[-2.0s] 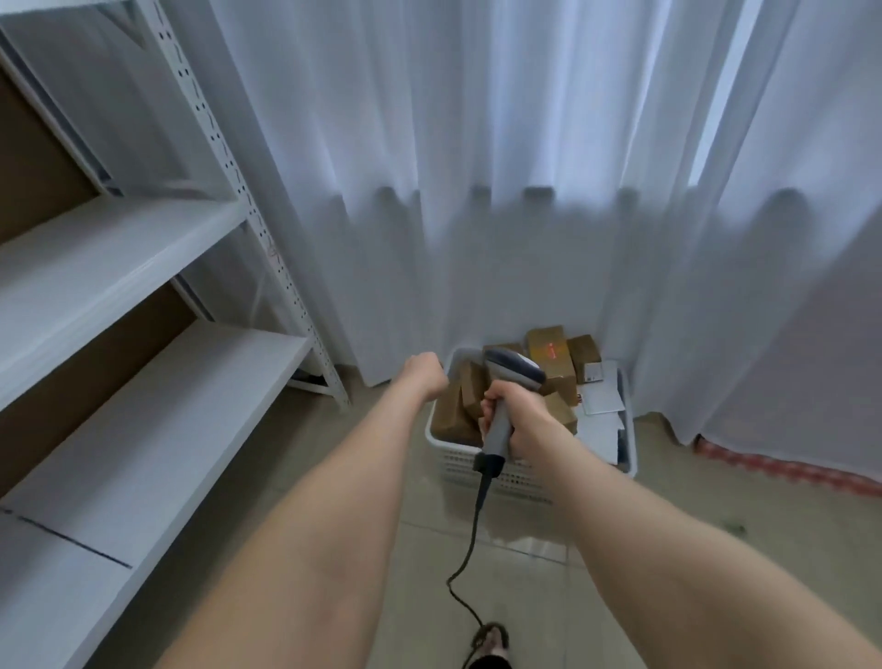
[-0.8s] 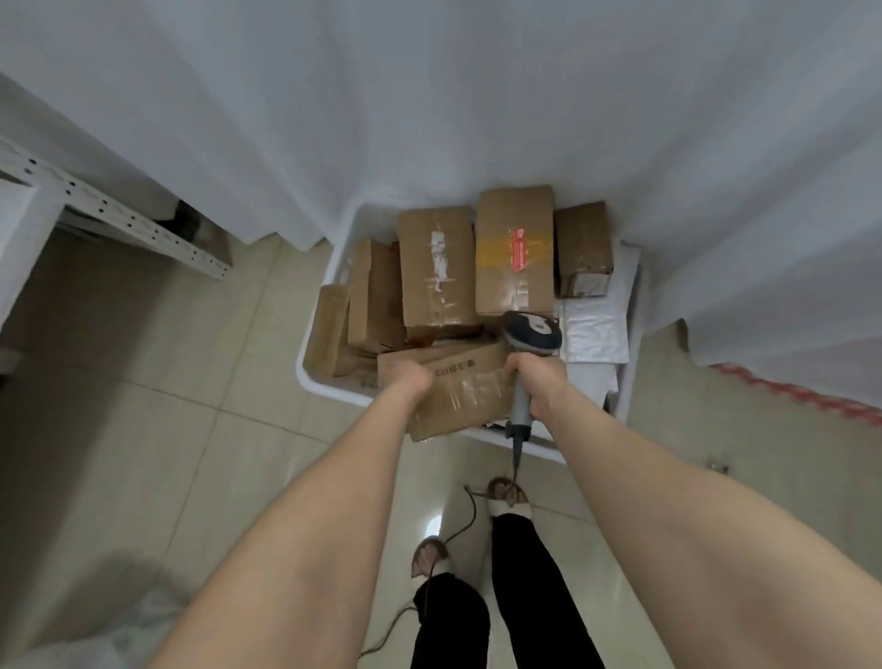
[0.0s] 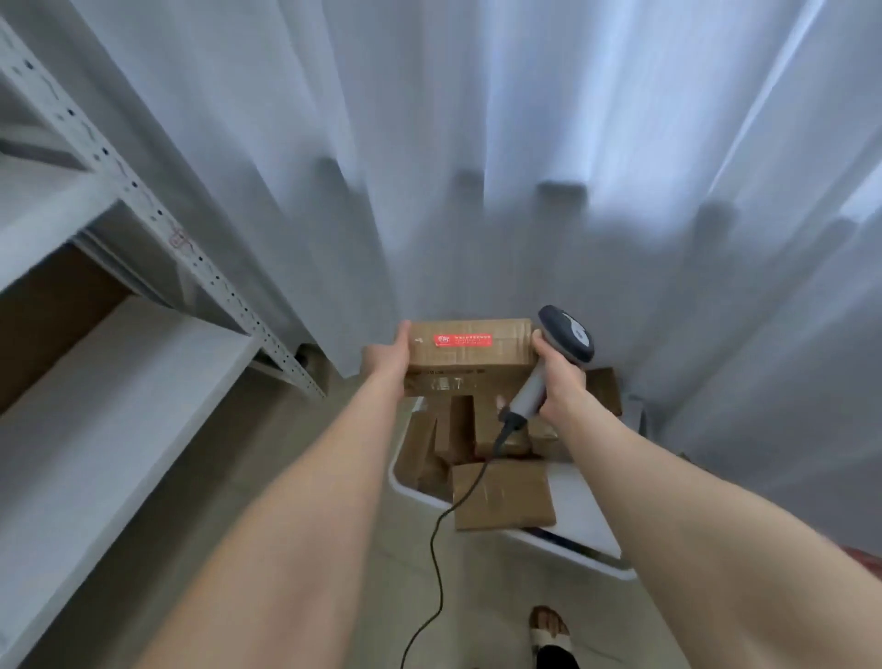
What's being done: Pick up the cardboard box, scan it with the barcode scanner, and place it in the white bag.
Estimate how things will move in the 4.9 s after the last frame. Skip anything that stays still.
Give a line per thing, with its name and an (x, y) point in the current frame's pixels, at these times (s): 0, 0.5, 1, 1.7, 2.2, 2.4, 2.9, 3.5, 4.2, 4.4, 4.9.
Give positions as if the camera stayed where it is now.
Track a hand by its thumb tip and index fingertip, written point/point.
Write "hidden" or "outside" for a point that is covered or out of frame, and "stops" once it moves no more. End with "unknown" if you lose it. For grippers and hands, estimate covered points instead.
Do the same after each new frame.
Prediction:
gray and black barcode scanner: (549, 363) (512, 307) (539, 285) (466, 321) (426, 310) (410, 318) (406, 321) (253, 423) outside outside outside
small cardboard box with red sticker: (469, 353) (386, 309) (401, 319) (313, 338) (305, 327) (311, 337) (307, 356) (86, 502) hidden hidden outside
left hand: (405, 316)/(397, 347) (309, 290)/(317, 294) (318, 305)/(321, 329) (279, 273)/(271, 287) (327, 356)/(294, 323) (333, 368)/(304, 335) (325, 383)/(301, 352) (91, 434)/(129, 465) outside outside outside
right hand: (523, 330)/(540, 353) (474, 262)/(482, 285) (492, 268)/(516, 272) (416, 316)/(422, 314) (388, 310)/(390, 309) (377, 326)/(375, 323) (373, 332)/(370, 332) (208, 447)/(225, 429) outside outside outside

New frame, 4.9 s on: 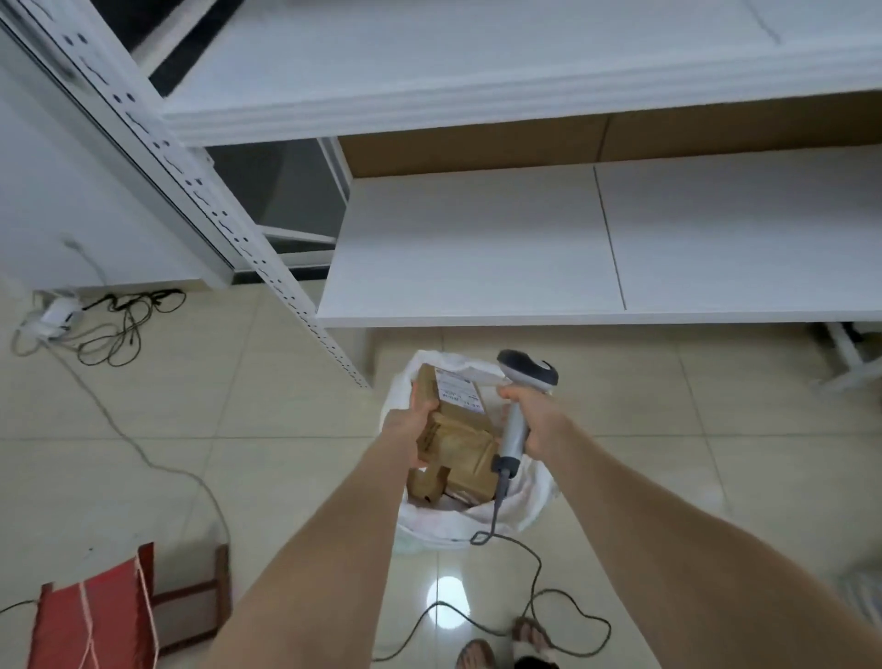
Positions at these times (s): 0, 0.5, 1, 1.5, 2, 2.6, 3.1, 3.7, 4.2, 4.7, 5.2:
gray and black barcode scanner: (521, 403) (483, 412) (478, 422) (596, 431) outside outside outside outside outside outside outside
small cardboard box with red sticker: (452, 412) (441, 411) (436, 390) (436, 390) hidden hidden hidden hidden hidden hidden hidden
left hand: (444, 398)/(433, 420) (426, 407)/(430, 424) (422, 425)/(423, 424) (514, 370)/(515, 370) outside outside outside outside outside outside outside
right hand: (486, 392)/(498, 395) (461, 409)/(472, 411) (455, 418)/(466, 419) (567, 421)/(577, 421) outside outside outside outside outside outside outside

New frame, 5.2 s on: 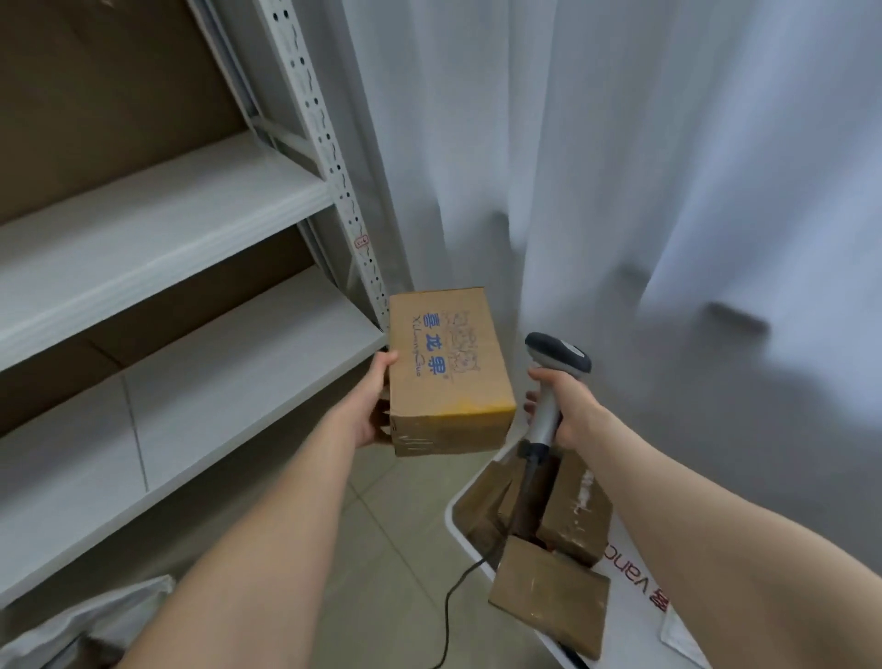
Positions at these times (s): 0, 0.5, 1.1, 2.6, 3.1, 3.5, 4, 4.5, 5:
gray and black barcode scanner: (551, 385) (532, 347) (530, 332) (517, 363) (517, 365) (526, 367) (488, 356) (473, 356) (461, 360)
cardboard box with yellow tape: (448, 370) (436, 338) (453, 355) (467, 433) (473, 414) (452, 349) (422, 312) (409, 309) (412, 300)
left hand: (397, 349)/(419, 389) (397, 330)/(402, 335) (420, 302)/(420, 357) (492, 358)/(424, 355) (499, 366)/(425, 360) (399, 320)/(420, 367) (345, 305)/(379, 345) (331, 298)/(369, 336) (328, 299)/(363, 344)
right hand: (524, 374)/(530, 380) (490, 342)/(506, 331) (493, 333)/(503, 321) (489, 380)/(495, 359) (494, 382)/(497, 365) (503, 376)/(500, 368) (464, 365)/(463, 363) (450, 367)/(445, 363) (441, 372)/(438, 370)

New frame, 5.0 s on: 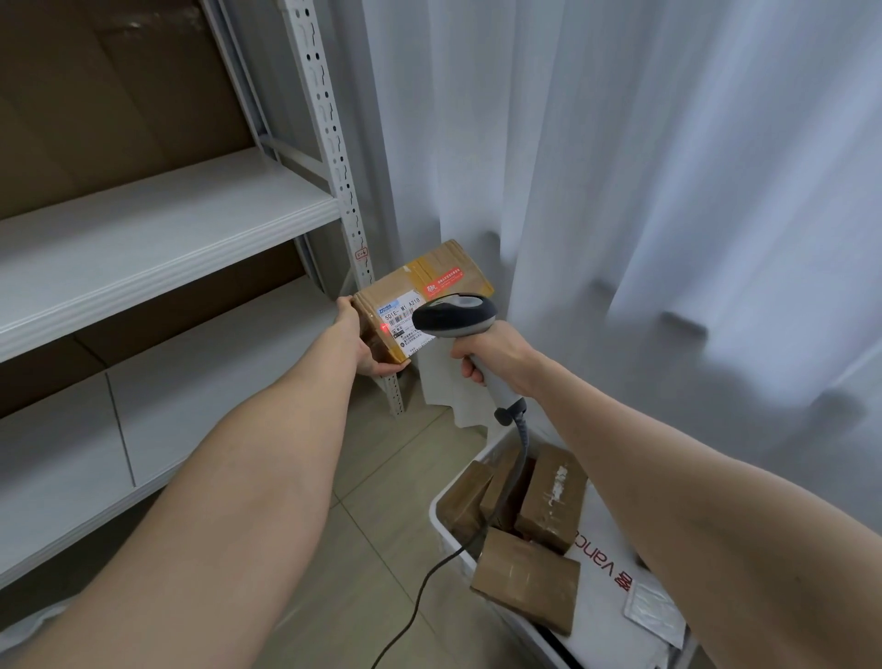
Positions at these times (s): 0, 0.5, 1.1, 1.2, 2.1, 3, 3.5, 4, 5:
gray and black barcode scanner: (471, 343) (470, 346) (457, 372) (455, 379) (207, 552) outside outside outside (109, 595)
cardboard box with yellow tape: (423, 299) (419, 301) (406, 321) (404, 327) (105, 567) outside outside outside hidden
left hand: (356, 294)/(382, 334) (349, 295)/(378, 337) (336, 312)/(368, 352) (332, 319)/(366, 358) (77, 579)/(84, 547) outside outside outside (64, 550)/(95, 536)
right hand: (455, 352)/(453, 351) (453, 358)/(451, 359) (439, 383)/(438, 383) (436, 390)/(436, 391) (141, 568)/(194, 532) outside outside outside (87, 588)/(87, 592)

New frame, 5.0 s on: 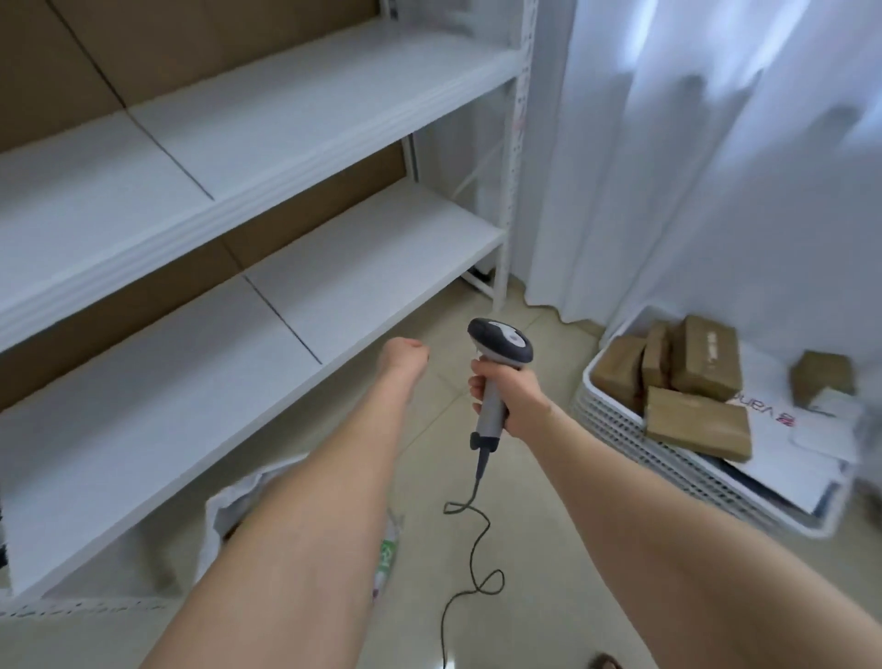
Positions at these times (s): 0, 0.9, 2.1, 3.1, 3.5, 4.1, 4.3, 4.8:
gray and black barcode scanner: (496, 374) (859, 322) (821, 320) outside outside outside outside outside
cardboard box with torn white label residue: (707, 356) (707, 356) (781, 297) (857, 178) (855, 156) (875, 132) (832, 138) (808, 136)
left hand: (417, 353)/(426, 347) (767, 294)/(752, 292) (780, 300)/(746, 297) outside/(841, 185) (858, 152)/(809, 143) (874, 180)/(808, 145) (845, 177)/(780, 148) (816, 172)/(759, 147)
right hand: (469, 371)/(476, 372) (835, 307)/(835, 315) (800, 318)/(801, 318) outside/(880, 201) outside outside outside outside

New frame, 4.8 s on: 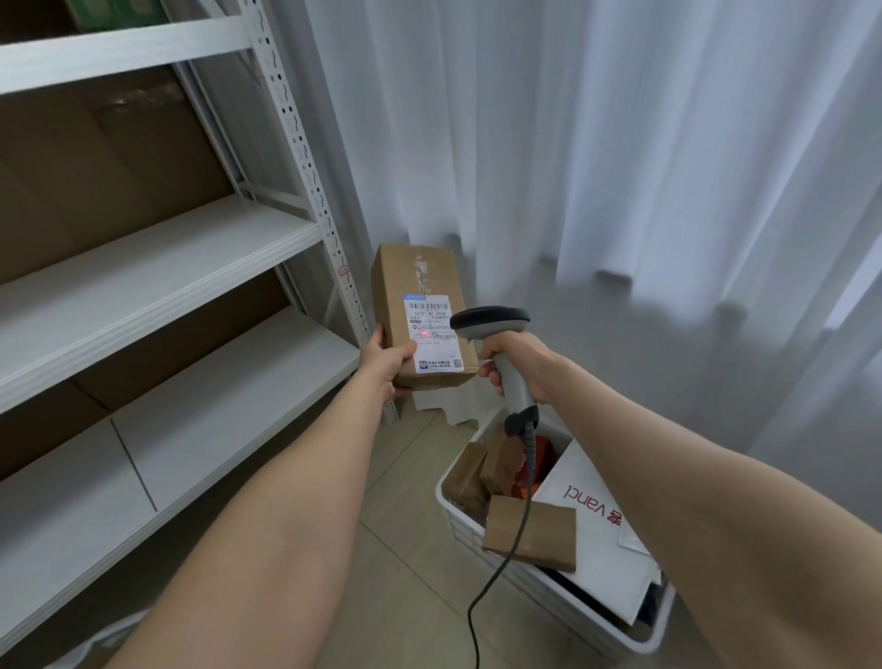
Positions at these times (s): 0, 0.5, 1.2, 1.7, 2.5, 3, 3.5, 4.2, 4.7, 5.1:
gray and black barcode scanner: (503, 355) (501, 348) (447, 353) (270, 466) outside outside outside outside outside hidden
cardboard box with torn white label residue: (423, 316) (407, 312) (370, 351) (189, 500) outside outside outside outside outside outside
white woven bag: (96, 644) (96, 644) (96, 644) (96, 644) (96, 644) (96, 644) (96, 644) outside stops
left hand: (419, 348)/(393, 325) (404, 343)/(378, 322) (359, 362)/(342, 367) (154, 500)/(160, 522) outside outside outside outside outside outside
right hand: (482, 358)/(478, 353) (479, 350)/(476, 349) (417, 355)/(427, 352) (210, 467)/(251, 461) outside outside outside outside outside unknown

